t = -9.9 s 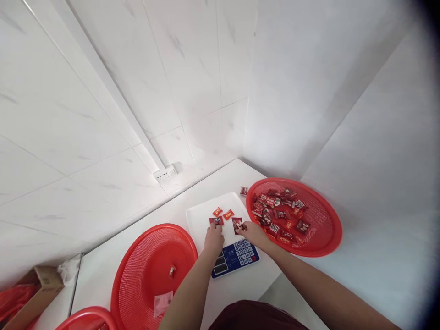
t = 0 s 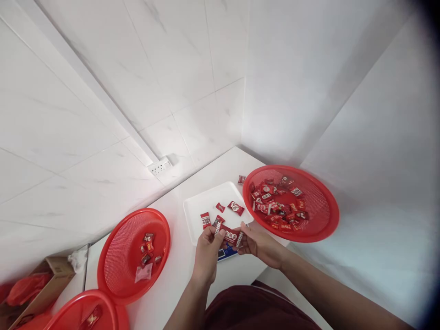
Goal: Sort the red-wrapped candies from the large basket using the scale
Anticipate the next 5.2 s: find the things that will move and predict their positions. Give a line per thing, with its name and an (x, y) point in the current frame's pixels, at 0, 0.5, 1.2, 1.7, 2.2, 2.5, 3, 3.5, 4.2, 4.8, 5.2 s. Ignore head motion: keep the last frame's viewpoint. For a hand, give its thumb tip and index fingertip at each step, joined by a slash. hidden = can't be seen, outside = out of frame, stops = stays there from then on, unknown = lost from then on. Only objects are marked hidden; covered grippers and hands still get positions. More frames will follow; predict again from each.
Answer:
red candy with round logo: (236, 208) (236, 208) (236, 208) (236, 208) (236, 208) (236, 208) (236, 208) (236, 208) (234, 205) (233, 206) (228, 215)
red packet with white lettering: (230, 236) (234, 241) (232, 236) (232, 235) (231, 234) (228, 234) (226, 232) (218, 242) hidden hidden hidden
small dark red candy: (240, 239) hidden hidden hidden hidden hidden hidden (243, 183) stops
left hand: (225, 229)/(225, 235) (225, 234)/(230, 247) (222, 231)/(226, 247) (222, 229)/(225, 245) (224, 231)/(228, 246) (229, 234)/(230, 247) (223, 229)/(225, 245) (217, 228)/(221, 238) (216, 231)/(216, 222) (219, 241)/(216, 230) (212, 250)/(210, 239)
right hand: (235, 227)/(230, 238) (230, 240)/(234, 246) (236, 228)/(242, 238) (236, 226)/(243, 234) (237, 224)/(243, 233) (234, 230)/(241, 237) (232, 227)/(240, 238) (248, 182)/(245, 185) (238, 213)/(231, 207) (234, 221)/(228, 212) (267, 209)/(266, 199)

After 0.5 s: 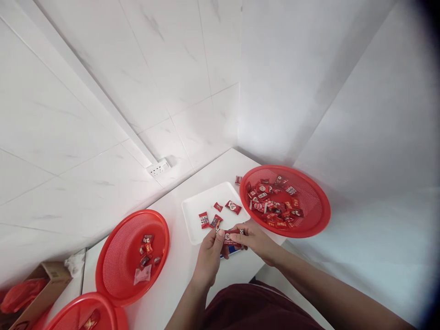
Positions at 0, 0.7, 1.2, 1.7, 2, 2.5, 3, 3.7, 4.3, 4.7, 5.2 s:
red candy with round logo: (233, 207) (233, 207) (233, 207) (233, 207) (233, 207) (233, 207) (233, 207) (231, 205) (230, 206) (226, 213) (226, 213)
red packet with white lettering: (231, 236) (229, 231) (229, 230) (228, 229) (226, 229) (224, 228) (216, 238) hidden hidden hidden hidden
left hand: (223, 228)/(227, 241) (219, 226)/(224, 242) (219, 225)/(222, 240) (221, 227)/(225, 241) (226, 229)/(227, 242) (220, 225)/(222, 240) (215, 224)/(219, 234) (214, 230)/(214, 221) (217, 239)/(214, 229) (211, 248)/(208, 238) (212, 252)/(209, 242)
right hand: (227, 234)/(231, 241) (233, 223)/(238, 233) (233, 221)/(239, 229) (233, 219)/(240, 228) (231, 225)/(238, 232) (229, 223)/(237, 233) (244, 181)/(242, 184) (235, 212)/(229, 206) (232, 220)/(226, 211) (263, 207)/(262, 198) (268, 207)/(267, 201)

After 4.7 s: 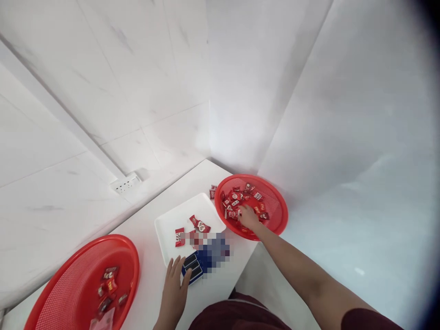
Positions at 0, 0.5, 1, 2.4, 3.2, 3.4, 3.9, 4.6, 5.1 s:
orange-red candy: hidden (243, 213) (209, 255) hidden (203, 279) (206, 289) (203, 287) (203, 238) (199, 234)
left hand: (188, 269)/(185, 258) (189, 274)/(187, 262) (206, 261)/(208, 257) (188, 249)/(184, 236) (208, 283)/(206, 285) (206, 287)/(206, 296) (205, 284)/(205, 294) (192, 277)/(196, 276) (191, 275)/(196, 277)
right hand: (237, 216)/(235, 207) (241, 216)/(240, 210) (207, 266)/(201, 249) (197, 226)/(190, 222) (205, 291)/(198, 277) (206, 298)/(205, 294) (202, 291)/(211, 305) (205, 238)/(210, 245) (208, 230)/(206, 230)

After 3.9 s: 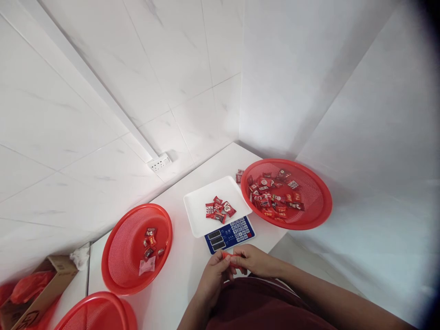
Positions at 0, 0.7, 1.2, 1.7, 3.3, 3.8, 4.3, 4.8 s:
orange-red candy: (228, 257) (228, 217) (224, 213) stops
red plastic basket: (137, 248) (137, 248) (137, 248) (137, 248) hidden (137, 293) (102, 295) (102, 295)
red plastic basket: (95, 314) (95, 314) (95, 314) (95, 314) hidden (99, 258) (153, 261) (156, 257)
left hand: (230, 254)/(230, 262) (218, 246)/(221, 247) (218, 245)/(221, 247) (180, 239)/(187, 243) unknown
right hand: (227, 259)/(235, 272) (231, 217)/(235, 224) (234, 210)/(232, 210) (258, 217)/(258, 210) (260, 216)/(258, 209) (259, 215)/(258, 208) (260, 216)/(258, 209) (256, 215)/(256, 205)

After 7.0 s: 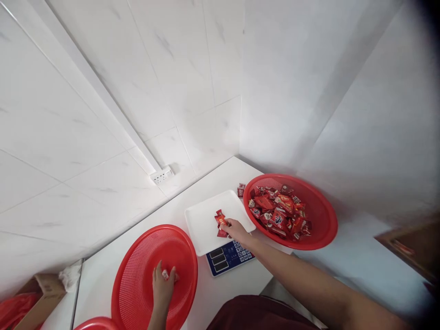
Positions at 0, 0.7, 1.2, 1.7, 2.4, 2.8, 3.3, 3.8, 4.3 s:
small red candy: (219, 213) (220, 215) (211, 241) hidden hidden hidden hidden hidden hidden
red and black candy: (175, 277) (174, 282) (173, 286) hidden hidden hidden hidden hidden hidden
orange-red candy: (221, 221) (180, 272) stops
left hand: (172, 265)/(162, 259) (163, 255)/(159, 250) (202, 249)/(205, 246) (178, 258)/(178, 263) (184, 267)/(171, 258) (184, 283)/(188, 273) (194, 274)/(195, 267) (200, 279)/(200, 271) (204, 275)/(204, 265)
right hand: (221, 225)/(221, 227) (221, 225)/(215, 220) (210, 244)/(205, 237) (230, 260)/(220, 248) (263, 233)/(259, 221) (266, 238)/(264, 224) (275, 223)/(270, 212) (288, 213)/(281, 205) (276, 223)/(267, 209)

